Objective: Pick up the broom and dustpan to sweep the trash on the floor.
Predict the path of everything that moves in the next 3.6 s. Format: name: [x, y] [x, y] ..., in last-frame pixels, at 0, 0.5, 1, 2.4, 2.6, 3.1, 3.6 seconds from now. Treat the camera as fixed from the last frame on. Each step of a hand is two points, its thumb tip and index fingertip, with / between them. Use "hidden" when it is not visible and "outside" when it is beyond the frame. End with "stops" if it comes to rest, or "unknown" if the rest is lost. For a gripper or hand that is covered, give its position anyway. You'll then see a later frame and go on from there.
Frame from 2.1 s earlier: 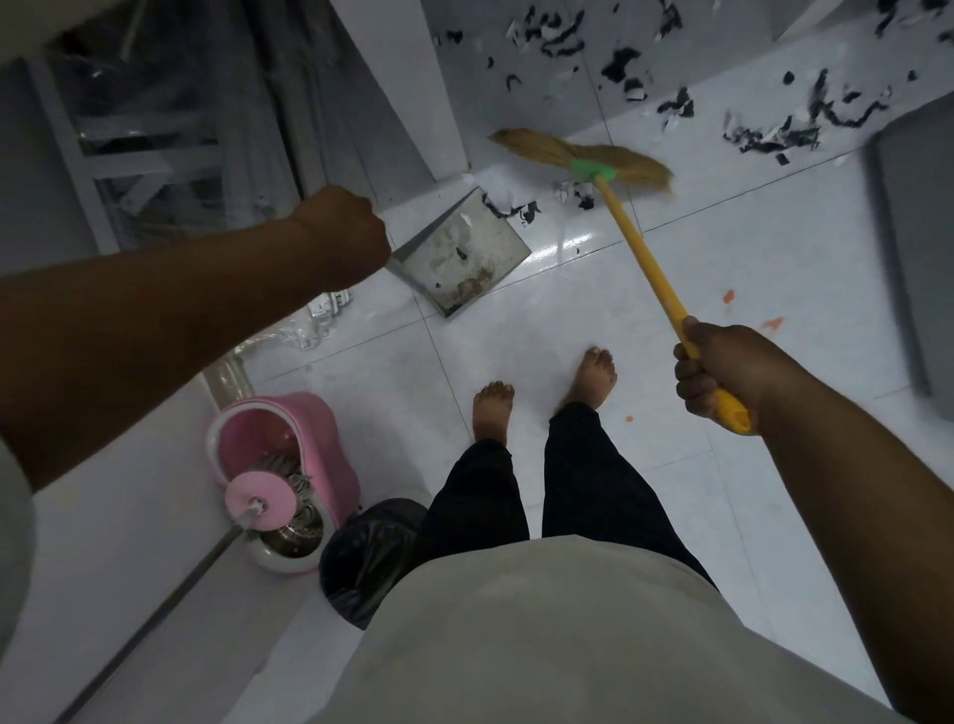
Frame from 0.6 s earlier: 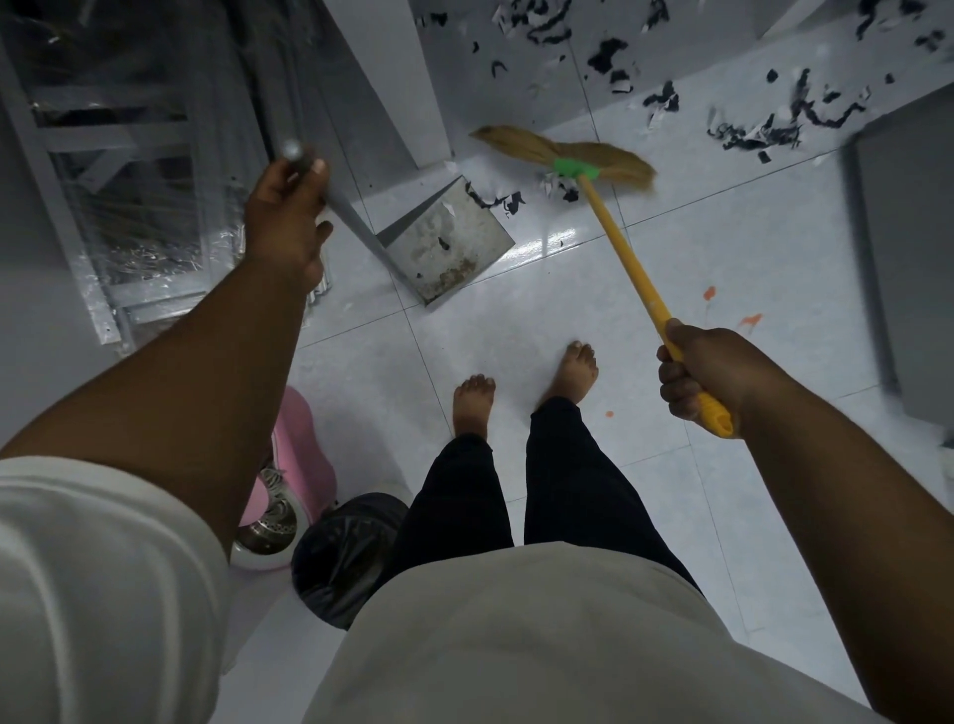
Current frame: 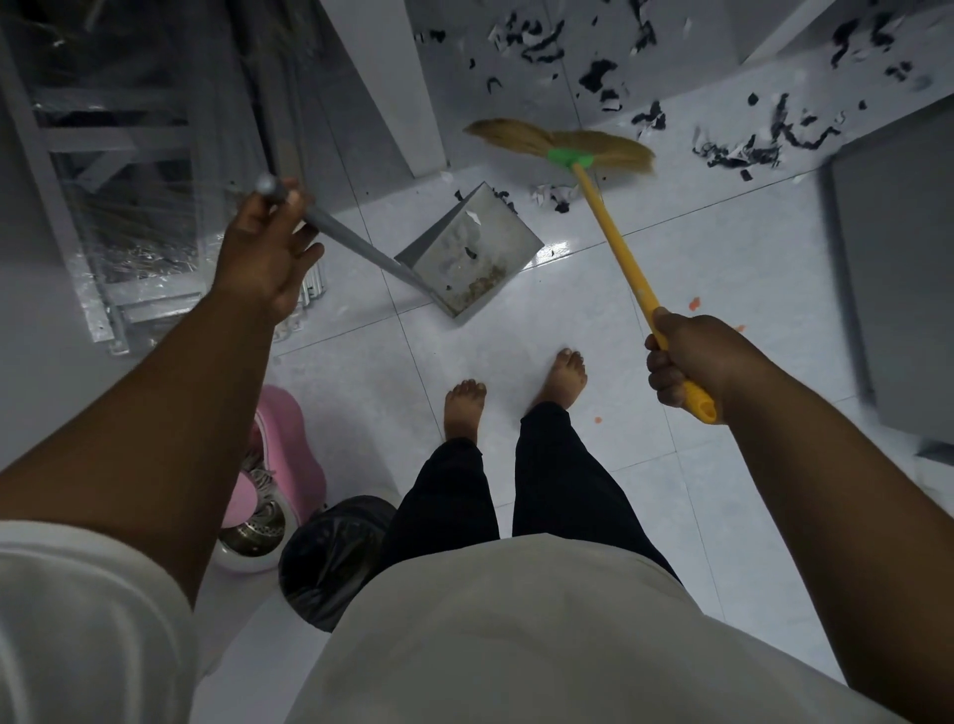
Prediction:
yellow-handled straw broom: [593, 197] [518, 211] [611, 195] [602, 147] [582, 176] [651, 180] [691, 190]
long-handled metal dustpan: [467, 252] [422, 280] [413, 283] [447, 284] [445, 284] [480, 317] [541, 245]
left hand: [299, 199]/[303, 187] [257, 245]/[260, 232] [269, 245]/[268, 232] [312, 258]/[310, 239] [310, 256]/[309, 238] [348, 253]/[350, 236] [389, 195]/[393, 176]
right hand: [655, 313]/[648, 346] [603, 301]/[610, 332] [699, 303]/[721, 346] [656, 266]/[655, 295] [671, 291]/[690, 334] [760, 277]/[756, 275] [823, 272]/[831, 275]

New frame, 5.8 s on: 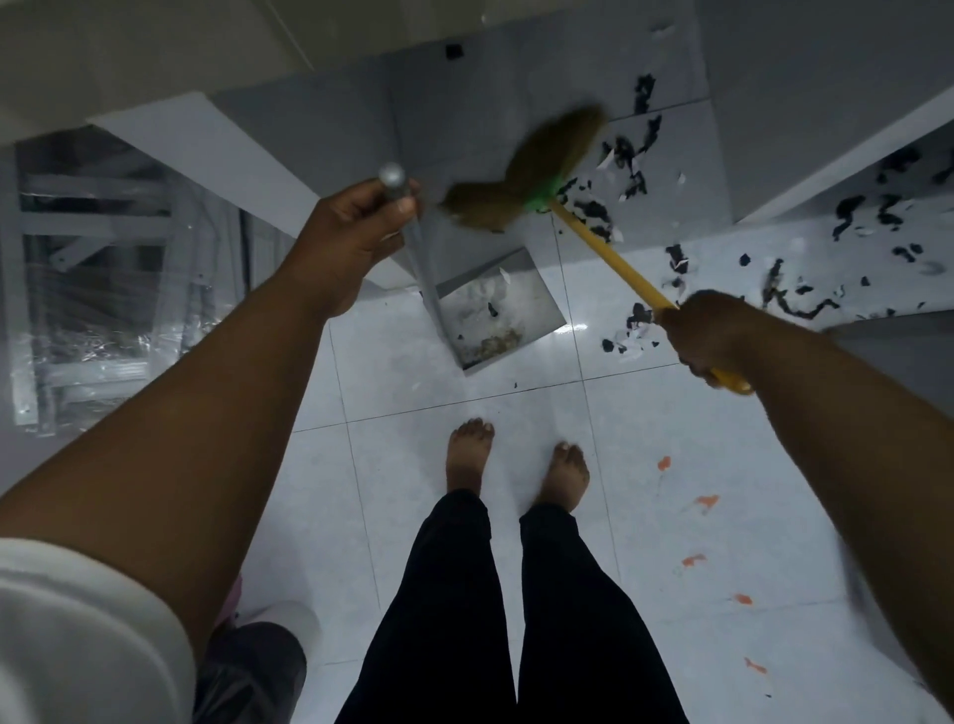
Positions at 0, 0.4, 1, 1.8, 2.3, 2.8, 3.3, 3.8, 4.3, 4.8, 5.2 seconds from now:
yellow-handled straw broom: [568, 219] [546, 157] [507, 97] [508, 140] [499, 83] [513, 142] [543, 92] [612, 202] [639, 93] [634, 228] [507, 155]
long-handled metal dustpan: [493, 311] [492, 313] [489, 301] [495, 296] [484, 292] [481, 283] [496, 289] [509, 281] [518, 290] [505, 301] [481, 334]
black and white paper scraps: [614, 194] [574, 178] [574, 178] [574, 178] [574, 178] [574, 178] [574, 178] [602, 183] [588, 205] [616, 215] [632, 221]
left hand: [404, 209]/[413, 191] [406, 190]/[412, 176] [401, 193]/[407, 177] [405, 177]/[416, 166] [400, 190]/[408, 173] [417, 183]/[421, 169] [411, 172]/[422, 162] [405, 155]/[422, 148] [414, 147]/[418, 143] [388, 211]/[402, 194] [335, 239]/[344, 221]
right hand: [662, 305]/[672, 332] [640, 278]/[641, 315] [565, 191]/[548, 197] [533, 216]/[528, 215] [525, 163]/[529, 155] [522, 223]/[518, 224] [552, 165]/[552, 160] [612, 310]/[610, 309] [654, 148]/[645, 142] [621, 321]/[621, 321] [533, 225]/[527, 221]

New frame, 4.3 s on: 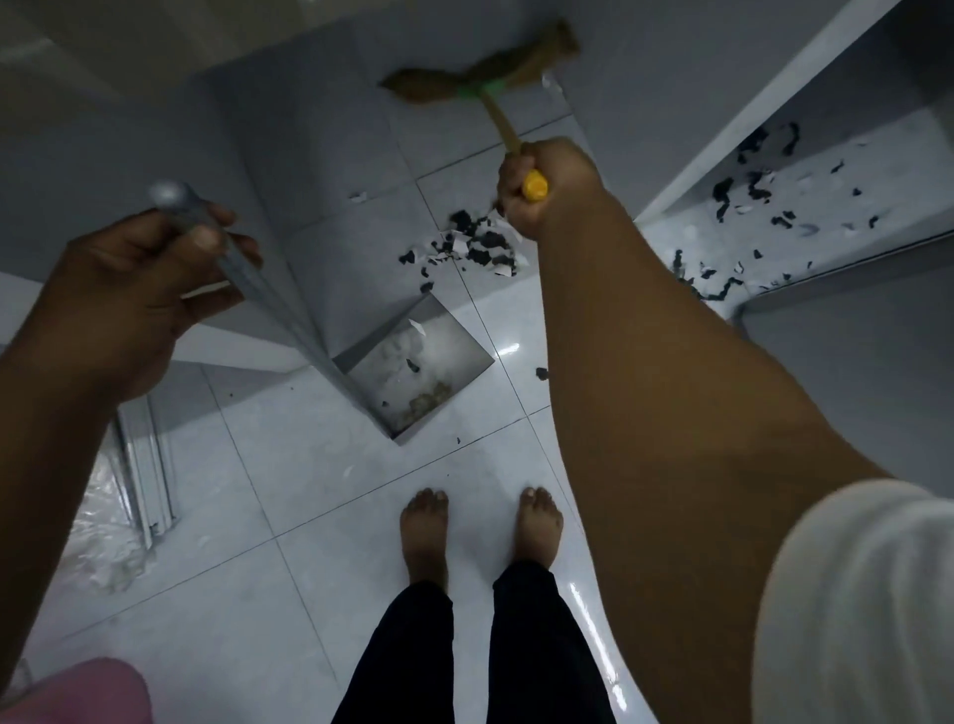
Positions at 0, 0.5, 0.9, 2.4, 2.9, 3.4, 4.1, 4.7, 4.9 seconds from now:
yellow-handled straw broom: [495, 112] [525, 270] [353, 209] hidden [846, 306] [740, 477] [819, 421] [799, 490] [793, 436]
long-handled metal dustpan: [411, 367] [400, 383] [364, 452] hidden [577, 434] [596, 434] [594, 471] [536, 501] [528, 504]
black and white paper scraps: [474, 243] [503, 255] [524, 257] hidden [765, 360] [824, 484] [634, 463] [554, 457] [541, 459]
left hand: [212, 224]/[228, 217] [205, 312]/[227, 283] [80, 391]/[116, 351] unknown
right hand: [528, 168]/[516, 163] [542, 386]/[542, 388] [410, 284]/[401, 282] unknown

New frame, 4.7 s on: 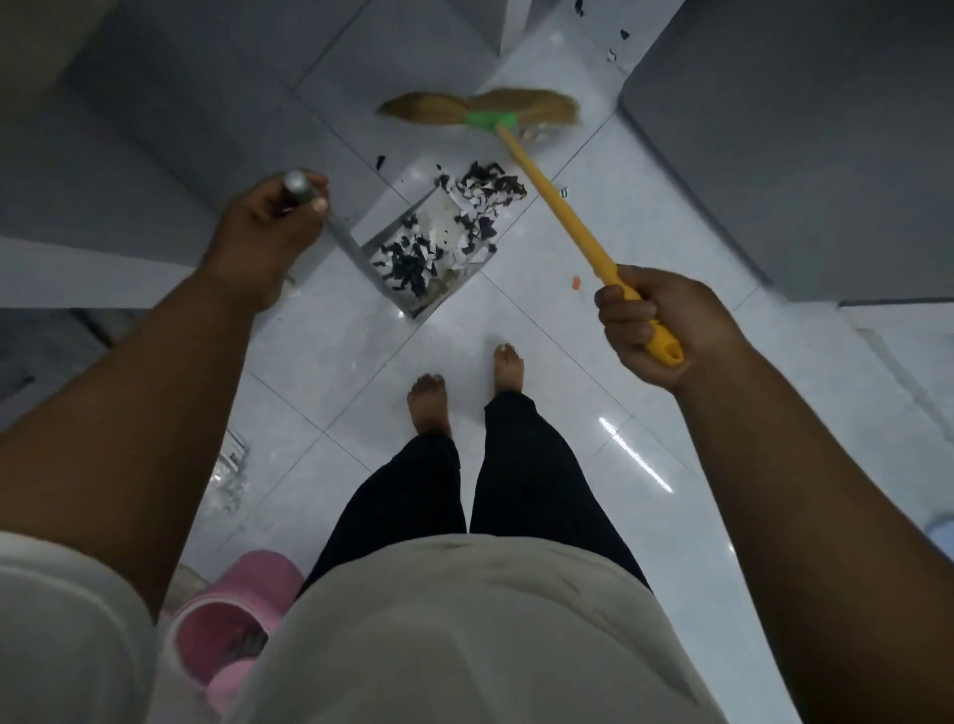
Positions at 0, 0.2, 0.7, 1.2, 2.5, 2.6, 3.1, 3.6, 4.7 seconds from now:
yellow-handled straw broom: [523, 160] [552, 144] [419, 257] [568, 217] [348, 303] [351, 291] [463, 329] [421, 329] [377, 296]
long-handled metal dustpan: [423, 254] [419, 257] [411, 271] [416, 283] [359, 319] [359, 319] [361, 366] [375, 384] [288, 397]
black and white paper scraps: [440, 236] [432, 240] [412, 263] [416, 276] [359, 312] [364, 308] [365, 354] [377, 369] [300, 384]
left hand: [321, 212]/[323, 185] [315, 211]/[318, 186] [312, 212]/[316, 191] [317, 244]/[315, 217] [253, 305]/[248, 281] [252, 310]/[249, 287] [264, 364]/[263, 343] [253, 396]/[249, 380] [160, 427]/[150, 413]
right hand: [616, 271]/[621, 284] [621, 239]/[621, 244] [543, 378]/[546, 392] [632, 310]/[629, 314] [510, 414]/[510, 438] [528, 419]/[519, 441] [557, 430]/[540, 431] [583, 435]/[556, 436] [500, 363]/[496, 380]

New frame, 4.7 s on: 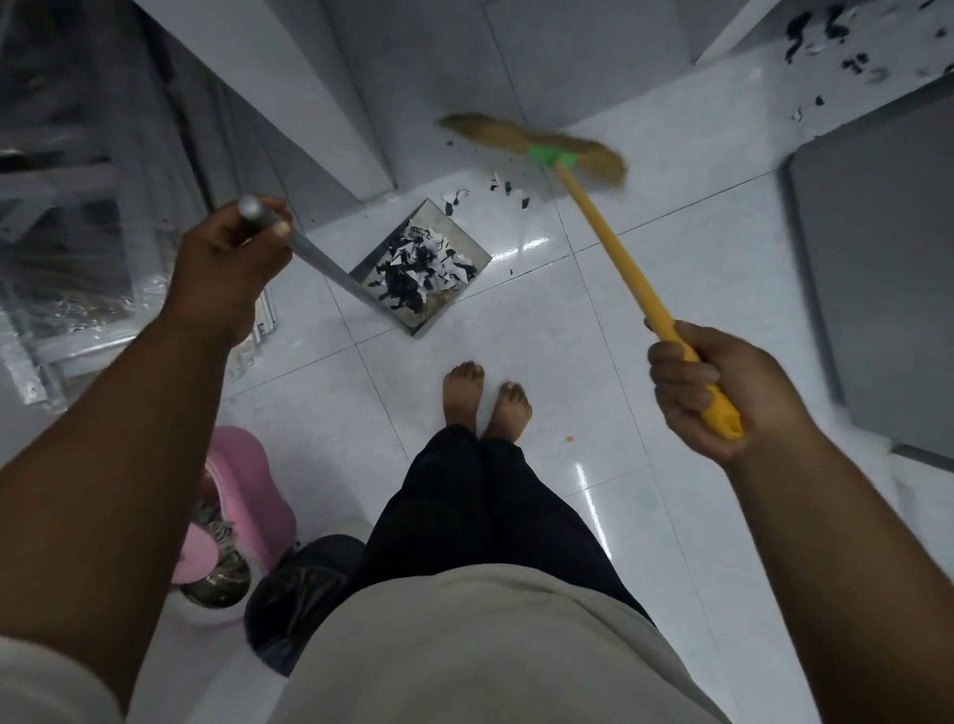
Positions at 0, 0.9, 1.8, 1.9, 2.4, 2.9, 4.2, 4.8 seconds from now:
yellow-handled straw broom: [583, 199] [620, 253] [572, 319] [557, 328] [483, 407] [429, 308] [352, 475] [355, 458]
long-handled metal dustpan: [417, 267] [412, 298] [363, 369] [355, 375] [327, 408] [275, 426] [246, 477] [273, 567]
black and white paper scraps: [419, 266] [413, 293] [363, 367] [355, 373] [327, 407] [276, 424] [246, 476] [275, 564]
left hand: [286, 233]/[289, 212] [269, 265]/[270, 243] [230, 338]/[228, 319] [222, 351]/[220, 333] [192, 391]/[187, 374] [118, 430]/[105, 416] [123, 504]/[122, 479] [179, 610]/[160, 606]
right hand: [671, 326]/[670, 339] [724, 395]/[735, 424] [660, 447]/[657, 468] [624, 446]/[623, 463] [601, 552]/[603, 597] [493, 371]/[483, 381] [502, 588]/[501, 630] [438, 503]/[433, 513]

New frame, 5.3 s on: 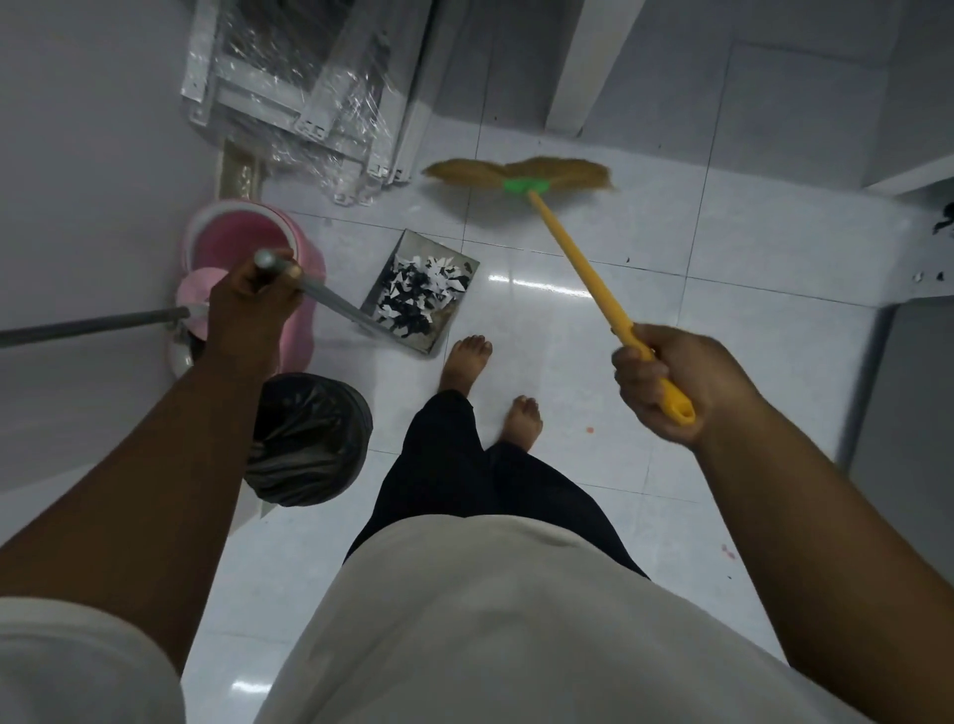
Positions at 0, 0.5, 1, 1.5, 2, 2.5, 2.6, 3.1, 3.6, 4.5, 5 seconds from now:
yellow-handled straw broom: [553, 225] [552, 235] [741, 170] outside outside outside outside outside outside outside outside
long-handled metal dustpan: [417, 294] [409, 264] [524, 178] [796, 101] outside outside outside outside outside outside outside
black and white paper scraps: [419, 293] [410, 262] [526, 177] [797, 99] outside outside outside outside outside outside outside
left hand: [295, 279]/[288, 264] [297, 237]/[298, 221] [418, 117]/[427, 97] outside outside outside outside outside outside outside outside
right hand: [632, 334]/[634, 348] [644, 353]/[648, 362] [782, 322]/[789, 330] outside outside outside outside outside outside outside outside

